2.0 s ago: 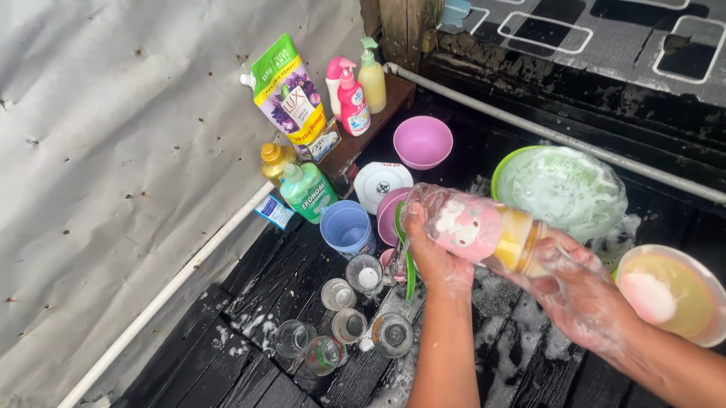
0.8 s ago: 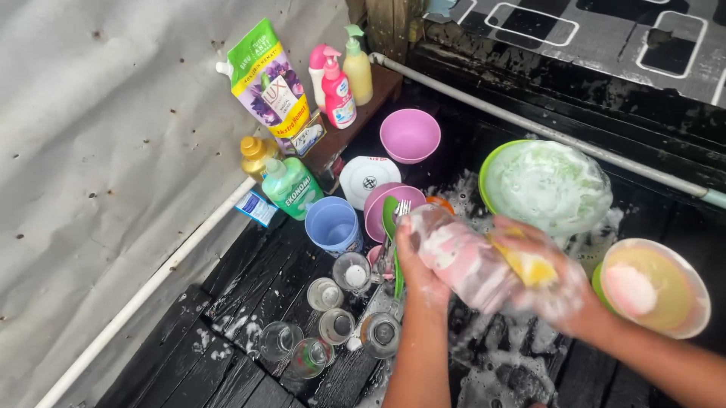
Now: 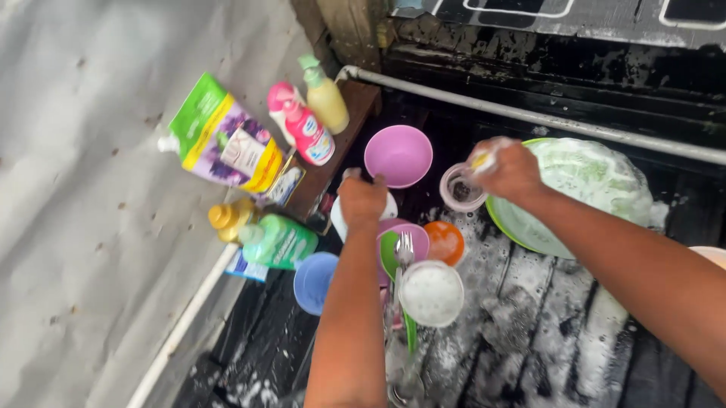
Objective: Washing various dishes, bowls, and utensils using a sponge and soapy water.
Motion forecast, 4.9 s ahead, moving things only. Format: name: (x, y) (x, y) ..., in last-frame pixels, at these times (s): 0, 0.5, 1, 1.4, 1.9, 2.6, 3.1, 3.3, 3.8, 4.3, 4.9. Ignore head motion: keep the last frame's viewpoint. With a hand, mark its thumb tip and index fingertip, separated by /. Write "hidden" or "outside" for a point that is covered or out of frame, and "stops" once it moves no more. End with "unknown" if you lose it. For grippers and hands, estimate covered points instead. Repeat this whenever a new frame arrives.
yellow sponge: (483, 162) (505, 163) (426, 329) (455, 289) (384, 286) (456, 332) (507, 224) (455, 261) (511, 284) (578, 298) (594, 302)
pink plastic bowl: (398, 156) (394, 164) (335, 183) (346, 289) (425, 287) (441, 286) (483, 294) (527, 335) (537, 357) (508, 294) (534, 291)
left hand: (381, 175)/(359, 176) (379, 185)/(375, 187) (333, 222)/(309, 208) (344, 313)/(304, 305) (373, 312)/(361, 279) (395, 304)/(375, 275) (431, 288)/(422, 274) (481, 302)/(484, 300) (481, 300)/(472, 296) (461, 296)/(450, 287) (499, 383)/(498, 353)
right hand: (465, 176)/(476, 164) (486, 187)/(490, 146) (428, 316)/(418, 316) (457, 312)/(444, 279) (408, 328)/(376, 303) (465, 358)/(421, 318) (527, 254)/(515, 220) (524, 245)/(485, 255) (528, 303)/(508, 279) (569, 291)/(560, 270) (557, 283)/(585, 267)

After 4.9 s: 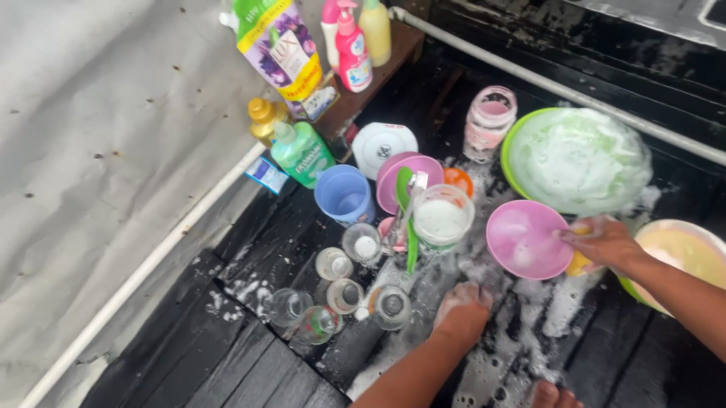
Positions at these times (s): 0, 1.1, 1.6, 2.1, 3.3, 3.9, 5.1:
yellow sponge: (580, 256) (431, 209) (412, 321) (328, 263) (316, 232) (327, 195) (399, 284)
glass mug with orange print: (389, 307) (370, 299) (412, 331) (331, 260) (331, 270) (326, 238) (433, 312)
left hand: (480, 312)/(485, 288) (400, 300)/(369, 288) (410, 276)/(429, 275) (294, 259)/(321, 239) (282, 265)/(321, 229) (297, 247)/(314, 232) (399, 293)/(416, 299)
right hand: (553, 233)/(577, 229) (440, 224)/(406, 204) (417, 308)/(405, 297) (365, 289)/(336, 278) (349, 270)/(317, 235) (351, 228)/(336, 194) (425, 305)/(405, 298)

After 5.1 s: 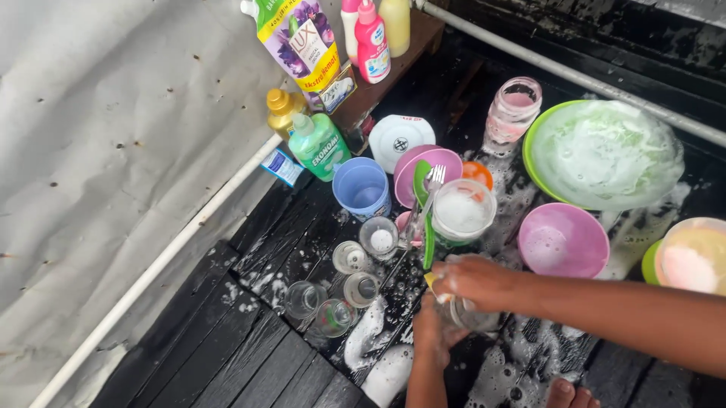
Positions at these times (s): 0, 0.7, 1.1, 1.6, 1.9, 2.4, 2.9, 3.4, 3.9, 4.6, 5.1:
yellow sponge: (433, 281) (465, 210) (443, 197) (404, 173) (418, 248) (359, 211) (403, 219) (395, 188) (374, 182) (390, 184) (411, 186)
plain clear drinking glass: (379, 236) (383, 241) (368, 243) (391, 244) (412, 249) (360, 216) (354, 224) (365, 224) (367, 211) (408, 219) (366, 223)
left hand: (430, 291)/(448, 297) (401, 263)/(384, 220) (392, 252)/(346, 223) (359, 233)/(382, 220) (387, 221)/(418, 216) (325, 195)/(318, 185) (328, 207)/(337, 198) (333, 199)/(338, 190) (346, 189)/(369, 177) (378, 201)/(389, 192) (389, 225)/(366, 201)
right hand: (460, 303)/(439, 295) (483, 229)/(458, 220) (477, 231)/(454, 223) (416, 208)/(400, 178) (437, 282)/(404, 252) (368, 228)/(347, 193) (414, 214)/(402, 193) (397, 203)/(393, 179) (392, 200)/(368, 184) (401, 217)/(383, 184) (425, 216)/(407, 199)

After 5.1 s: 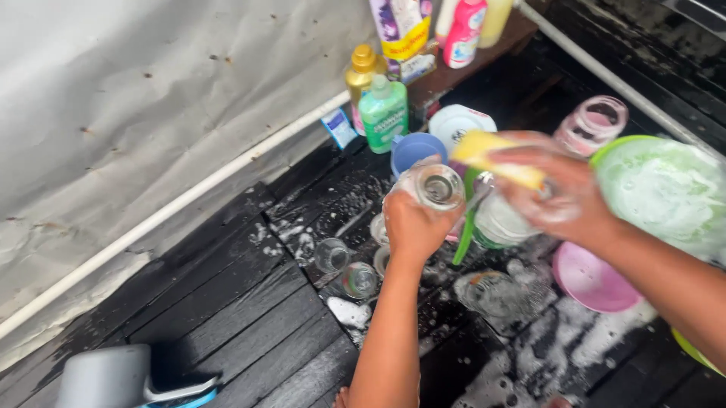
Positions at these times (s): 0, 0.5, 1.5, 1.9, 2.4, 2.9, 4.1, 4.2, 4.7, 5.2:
yellow sponge: (497, 160) (545, 202) (523, 208) (523, 202) (524, 203) (508, 209) (513, 172) (522, 181) (519, 146) (535, 145)
plain clear drinking glass: (433, 188) (441, 281) (469, 277) stops
small glass with red print: (382, 261) (382, 261) (420, 261) (416, 260) (416, 255) (427, 251) (648, 80) (663, 43) (562, 69) (533, 166)
left hand: (454, 197)/(437, 168) (447, 246)/(447, 249) (416, 260)/(399, 262) (414, 255)/(382, 221) (395, 256)/(366, 228) (387, 254)/(389, 246) (475, 174)/(491, 157) (459, 180)/(481, 154) (438, 177)/(474, 152) (457, 189)/(463, 159)
right hand: (499, 195)/(490, 172) (551, 222)/(533, 200) (525, 216)/(505, 192) (528, 212)/(519, 184) (526, 214)/(510, 189) (514, 219)/(503, 191) (532, 214)/(527, 196) (536, 219)/(538, 203) (526, 195)/(525, 167) (548, 188)/(545, 156)

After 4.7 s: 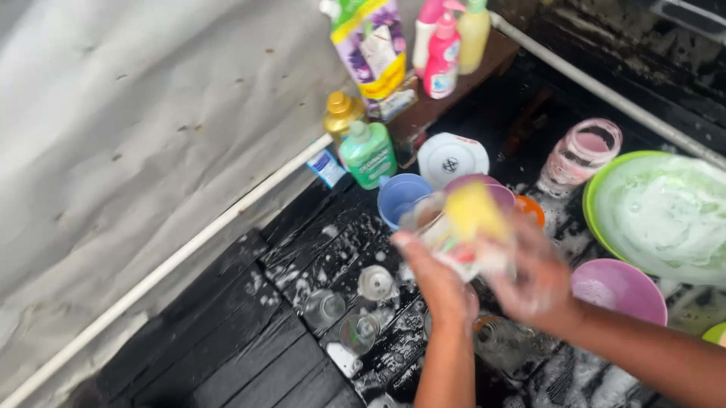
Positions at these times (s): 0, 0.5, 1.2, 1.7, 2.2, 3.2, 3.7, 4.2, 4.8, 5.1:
yellow sponge: (476, 214) (485, 226) (433, 278) (415, 270) (417, 270) (484, 261) (450, 297) (476, 268) (494, 285) (493, 268)
small glass with red print: (448, 238) (422, 288) (425, 309) (417, 304) (429, 301) (387, 301) (405, 306) (428, 331) (439, 300) (480, 326)
left hand: (403, 245)/(439, 212) (414, 271)/(422, 230) (399, 260)/(408, 258) (405, 255)/(416, 251) (422, 257)/(430, 256) (374, 262)/(396, 255) (413, 265)/(426, 262) (418, 285)/(412, 241) (429, 268)/(438, 258) (488, 290)/(488, 273)
right hand: (490, 264)/(484, 239) (505, 270)/(496, 239) (479, 310)/(463, 304) (472, 314)/(455, 307) (479, 315)/(465, 311) (504, 283)/(489, 266) (470, 324)/(468, 297) (492, 306)/(495, 268) (512, 301)/(500, 265) (502, 257)/(484, 246)

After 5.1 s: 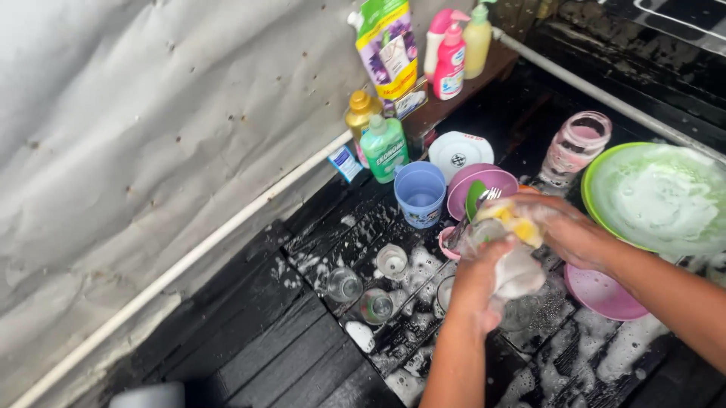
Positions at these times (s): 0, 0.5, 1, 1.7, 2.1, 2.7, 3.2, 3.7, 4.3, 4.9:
yellow sponge: (512, 222) (531, 222) (494, 227) (533, 214) (498, 200) (475, 186) (472, 219) (436, 229) (409, 227) (422, 203)
small glass with red print: (501, 258) (423, 258) (426, 252) (437, 262) (437, 262) hidden hidden hidden hidden hidden
small glass with red print: (391, 261) (391, 261) (391, 261) (386, 245) (431, 215) (458, 225) (436, 241) (430, 230) (412, 232) (444, 237)
left hand: (508, 236)/(507, 226) (438, 264)/(417, 228) (445, 264)/(423, 253) (400, 251)/(385, 238) (412, 211)/(418, 206) (425, 211)/(443, 196) (409, 205)/(441, 212) (400, 207)/(397, 197) (389, 219)/(401, 205) (416, 216)/(438, 201)
right hand: (521, 211)/(503, 203) (536, 232)/(523, 206) (506, 232)/(492, 222) (534, 228)/(514, 192) (490, 218)/(493, 183) (471, 222)/(467, 178) (482, 237)/(460, 222) (454, 254)/(441, 249) (442, 241)/(434, 225) (444, 218)/(442, 205)

